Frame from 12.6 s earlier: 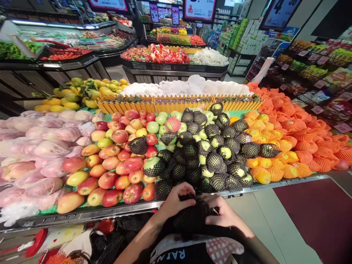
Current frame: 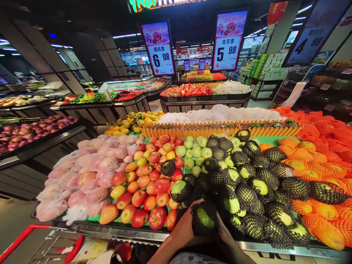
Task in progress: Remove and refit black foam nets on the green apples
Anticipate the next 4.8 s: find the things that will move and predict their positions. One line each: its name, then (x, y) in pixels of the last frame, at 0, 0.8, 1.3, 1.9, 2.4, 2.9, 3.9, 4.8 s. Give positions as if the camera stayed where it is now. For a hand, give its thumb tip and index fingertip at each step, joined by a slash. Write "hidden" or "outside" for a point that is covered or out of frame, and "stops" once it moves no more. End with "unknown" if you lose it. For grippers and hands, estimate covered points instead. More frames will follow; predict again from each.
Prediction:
black foam net: (198, 222) (188, 167) stops
green apple: (205, 218) (188, 167) stops
black foam net: hidden hidden hidden outside (195, 232) (210, 214) (199, 221) (210, 218)
left hand: (208, 245)/(202, 201) (191, 175)/(183, 163) (111, 242)/(92, 250) outside (184, 233)/(178, 239) (205, 217)/(206, 205) (198, 201)/(194, 200) (199, 170)/(200, 168)
right hand: (221, 231)/(205, 205) (223, 224)/(209, 203) (215, 219)/(202, 209) (204, 229)/(194, 222) (210, 230)/(202, 221) (210, 231)/(205, 221) (211, 227)/(206, 216) (213, 229)/(214, 222)

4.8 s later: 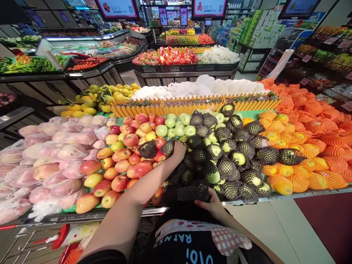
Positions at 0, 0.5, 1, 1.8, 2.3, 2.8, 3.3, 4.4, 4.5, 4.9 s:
black foam net: (193, 193) (190, 192) (190, 198) (199, 200) (193, 208) (192, 192) (185, 179) (194, 182) (196, 184) (186, 179)
green apple: (183, 147) (183, 144) (183, 159) (184, 189) (189, 195) (191, 190) (190, 178) (196, 182) (196, 185) (186, 179)
left hand: (183, 149)/(184, 146) (185, 151)/(181, 139) unknown
right hand: (195, 202)/(197, 195) (195, 200)/(195, 183) (195, 203)/(189, 191) (194, 202)/(195, 198) (196, 191)/(198, 193) (187, 171)/(191, 173) (198, 170)/(193, 166) (190, 194)/(203, 171) (193, 195)/(205, 174) (193, 188)/(196, 171)

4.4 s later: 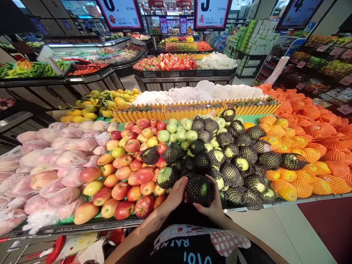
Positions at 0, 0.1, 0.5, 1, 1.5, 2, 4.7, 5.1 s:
black foam net: (173, 153) (173, 153) (173, 153) (173, 153) (176, 152) (179, 156) (183, 155) (183, 155)
green apple: (173, 153) (173, 153) (173, 153) (173, 153) (176, 152) (179, 156) (183, 155) (183, 155)
black foam net: (198, 189) (201, 192) (190, 187) (192, 168) (192, 174) stops
green apple: (201, 189) (201, 193) (190, 187) (192, 168) (192, 174) stops
left hand: (190, 177)/(194, 181) (192, 178)/(193, 177) (192, 194)/(188, 171) (193, 172)/(190, 158) (181, 162)/(181, 152) (178, 165)/(178, 148) unknown
right hand: (195, 202)/(207, 178) (197, 204)/(209, 181) (197, 195)/(201, 178) (201, 189)/(204, 176) (194, 195)/(188, 184) (195, 191)/(189, 187) (204, 218)/(199, 218) (227, 190)/(219, 181)

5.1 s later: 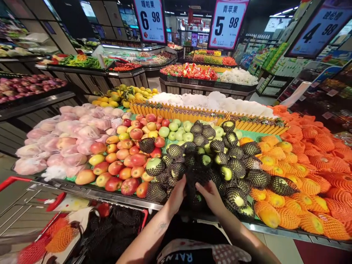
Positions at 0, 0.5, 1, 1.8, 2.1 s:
black foam net: (195, 180) (193, 197) (201, 195) (211, 192) (217, 186)
left hand: (187, 176)/(196, 178) (188, 188)/(187, 187) (172, 151)/(176, 151) (167, 150)/(175, 142) (167, 147)/(174, 138)
right hand: (196, 186)/(194, 179) (203, 209)/(204, 192) unknown

